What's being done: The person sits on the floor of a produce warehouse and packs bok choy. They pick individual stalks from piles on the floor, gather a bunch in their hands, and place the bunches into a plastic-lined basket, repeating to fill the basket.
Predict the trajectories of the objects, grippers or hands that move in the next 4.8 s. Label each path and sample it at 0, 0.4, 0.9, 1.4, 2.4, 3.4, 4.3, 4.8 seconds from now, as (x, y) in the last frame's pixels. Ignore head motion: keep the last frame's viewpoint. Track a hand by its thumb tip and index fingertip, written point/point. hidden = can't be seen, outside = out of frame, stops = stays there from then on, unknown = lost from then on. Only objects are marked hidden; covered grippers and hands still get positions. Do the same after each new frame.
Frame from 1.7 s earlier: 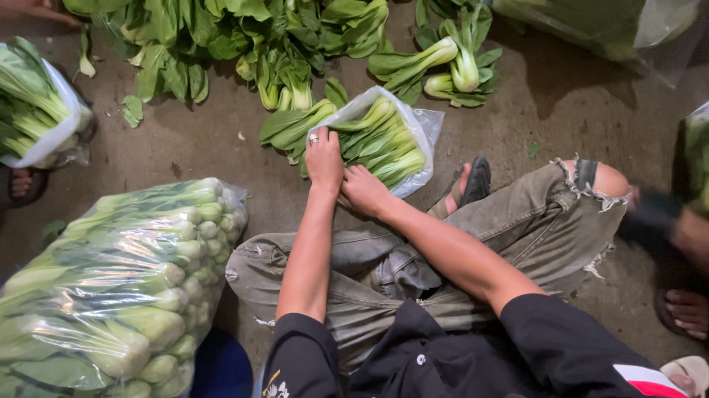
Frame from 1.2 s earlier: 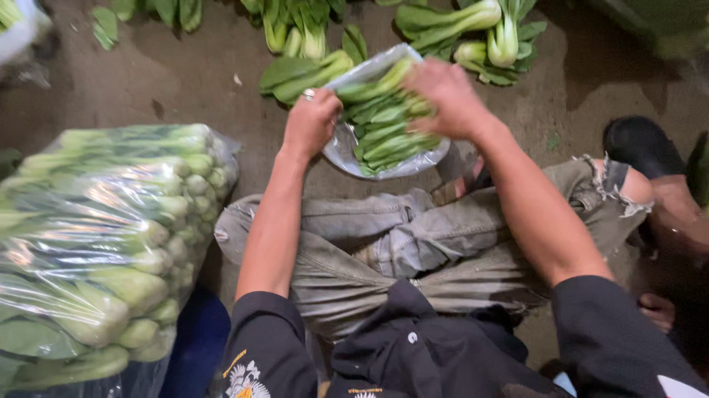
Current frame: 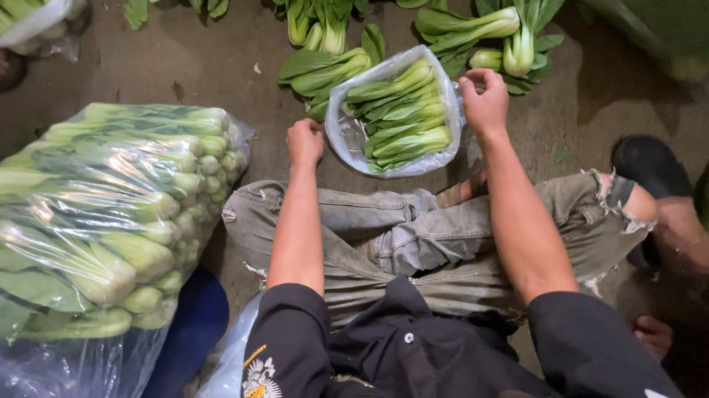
bunch of thick bok choy heads: (495, 33) (495, 33) (495, 33) (495, 33) (495, 33) (495, 33) (656, 21) (668, 57)
left hand: (317, 130)/(319, 125) (301, 137)/(301, 133) (376, 143)/(373, 136) (397, 146)/(391, 135) (361, 100)/(325, 72) (336, 91)/(331, 68) (480, 51)/(485, 11) (497, 18)/outside
right hand: (464, 80)/(469, 76) (457, 82)/(461, 77) (419, 91)/(418, 80) (374, 67)/(375, 62) (375, 174)/(381, 143) (371, 214)/(368, 196) (708, 37)/outside (668, 31)/(696, 20)

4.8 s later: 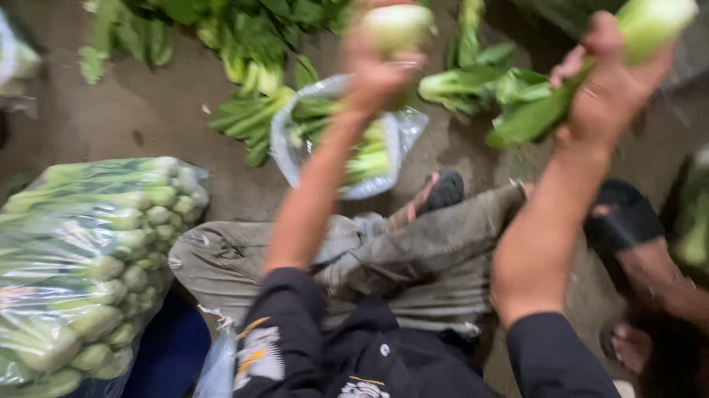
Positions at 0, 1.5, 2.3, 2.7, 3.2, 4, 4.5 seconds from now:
bunch of thick bok choy heads: (598, 72) (334, 196) (289, 203) (257, 212) (281, 205) (289, 199) (275, 200)
leafy bok choy cluster: hidden hidden hidden hidden hidden outside (450, 32)
left hand: (420, 43)/(412, 6) (329, 194)/(316, 169) (294, 202)/(294, 182) (250, 200)/(256, 185) (289, 201)/(285, 184) (295, 192)/(291, 182) (276, 185)/(272, 174)
right hand: (602, 39)/(637, 21) (356, 179)/(368, 146) (344, 190)/(338, 165) (333, 10)/outside unknown

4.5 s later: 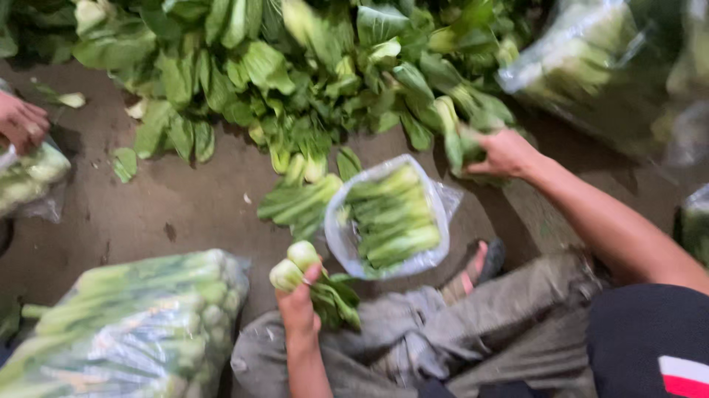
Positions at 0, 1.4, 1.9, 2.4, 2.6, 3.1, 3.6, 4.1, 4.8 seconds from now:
bunch of thick bok choy heads: (315, 283) (326, 268) (363, 280) (347, 277) (357, 278) (401, 286) (382, 296) (423, 315) (379, 282)
small bok choy head: hidden (417, 167) (408, 157) (349, 147) stops
left hand: (317, 267)/(308, 256) (316, 259)/(319, 239) (367, 278)/(355, 246) (352, 270)/(334, 244) (376, 281)/(351, 249) (416, 298)/(391, 267) (408, 297)/(384, 268) (442, 341)/(410, 286) (394, 282)/(383, 262)
right hand: (470, 172)/(458, 134) (532, 191)/(535, 183) (462, 173)/(477, 142) (478, 167)/(481, 148) (501, 156)/(539, 133) (425, 289)/(429, 238) (459, 247)/(479, 206) (428, 344)/(428, 260) (433, 147)/(454, 126)

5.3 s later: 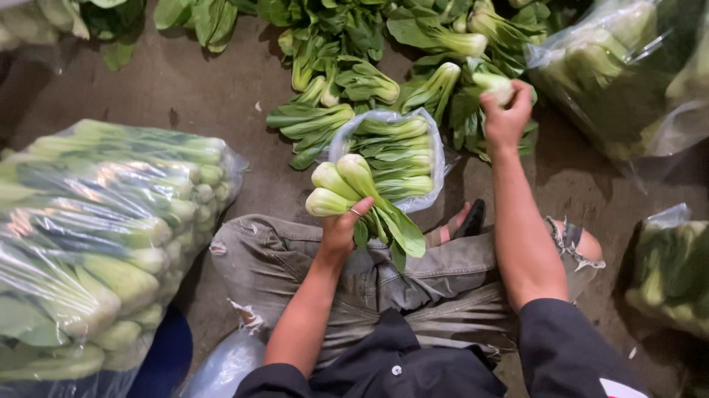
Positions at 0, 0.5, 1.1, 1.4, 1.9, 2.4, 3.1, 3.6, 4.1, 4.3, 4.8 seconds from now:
bunch of thick bok choy heads: (360, 203) (362, 208) (379, 204) (365, 199) (382, 179) (373, 189) (470, 180) (517, 175) (507, 161) (470, 143) (380, 164)
left hand: (368, 203)/(365, 187) (372, 214)/(370, 199) (395, 221)/(372, 186) (388, 219)/(361, 191) (385, 214)/(365, 177) (390, 220)/(352, 176) (504, 254)/(458, 161) (535, 252)/(496, 160) (513, 223)/(485, 151) (367, 163)/(368, 144) (343, 153)/(331, 152)
right hand: (487, 91)/(508, 76) (588, 105)/(578, 65) (414, 172)/(411, 151) (369, 220)/(394, 147) (388, 182)/(406, 141) (386, 207)/(401, 148) (425, 245)/(453, 162) (447, 232)/(479, 153) (443, 206)/(498, 135) (433, 186)/(499, 114) (382, 198)/(380, 130)

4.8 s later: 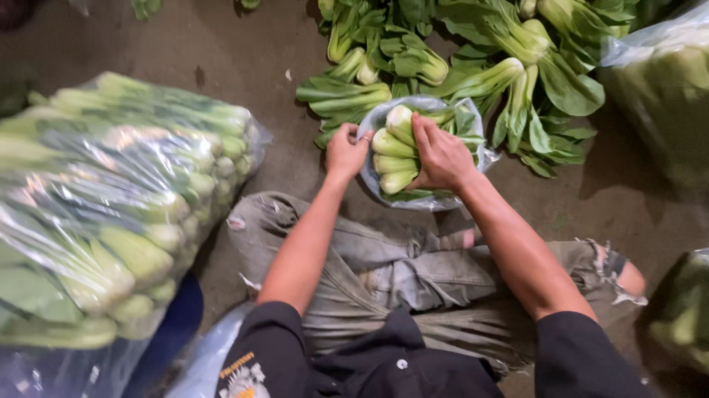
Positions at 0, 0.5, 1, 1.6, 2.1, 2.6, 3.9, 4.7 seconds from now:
small open plastic bag of bok choy: (421, 153) (421, 155) (419, 139) (406, 143) (414, 151) (417, 152) (421, 146) (421, 144)
bunch of thick bok choy heads: (410, 153) (404, 161) (412, 142) (398, 135) (403, 146) (409, 152) (409, 152) (403, 153)
left hand: (372, 133)/(359, 130) (369, 140)/(365, 133) (368, 164)/(363, 168) (351, 172)/(349, 175) (360, 152)/(353, 141) (393, 173)/(391, 146) (415, 178)/(411, 148) (406, 177)/(406, 159)
right hand: (406, 188)/(417, 116) (395, 195)/(391, 120) (396, 183)/(390, 150) (372, 178)/(376, 173) (404, 138)/(405, 133) (386, 138)/(401, 120) (418, 115)/(415, 101) (417, 145)/(414, 133)

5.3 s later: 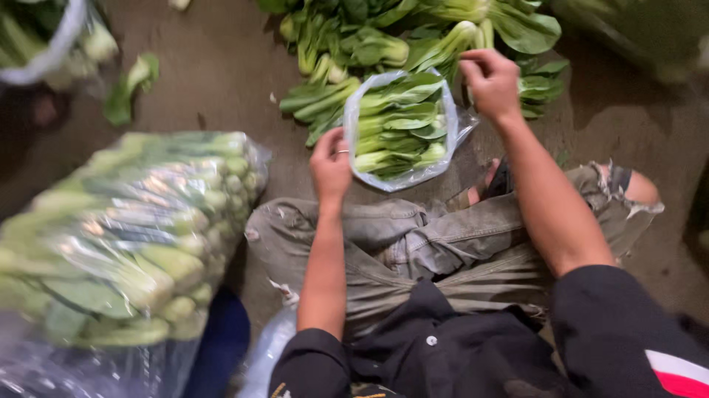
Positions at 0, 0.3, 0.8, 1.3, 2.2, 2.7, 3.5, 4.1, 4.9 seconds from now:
small open plastic bag of bok choy: (401, 129) (391, 129) (389, 127) (384, 141) stops
slender bok choy head: (443, 51) (443, 51) (443, 51) (443, 51) (443, 51) (443, 53) (304, 124) (263, 133) (347, 148)
broad-leaved bok choy head: (319, 98) (319, 98) (319, 98) (319, 98) (319, 98) (319, 98) (319, 98) (342, 64) (390, 152)
left hand: (348, 143)/(342, 132) (335, 143)/(328, 138) (323, 146)/(316, 143) (396, 143)/(393, 114) (420, 150)/(415, 116) (370, 112)/(373, 91) (331, 116)/(299, 91) (313, 127)/(279, 102) (379, 186)/(367, 112)
right hand: (458, 75)/(457, 72) (438, 126)/(447, 118) (441, 136)/(444, 123) (425, 123)/(430, 119) (441, 99)/(440, 108) (437, 32)/(485, 14) (357, 86)/(352, 67) (366, 76)/(372, 46) (408, 143)/(397, 109)

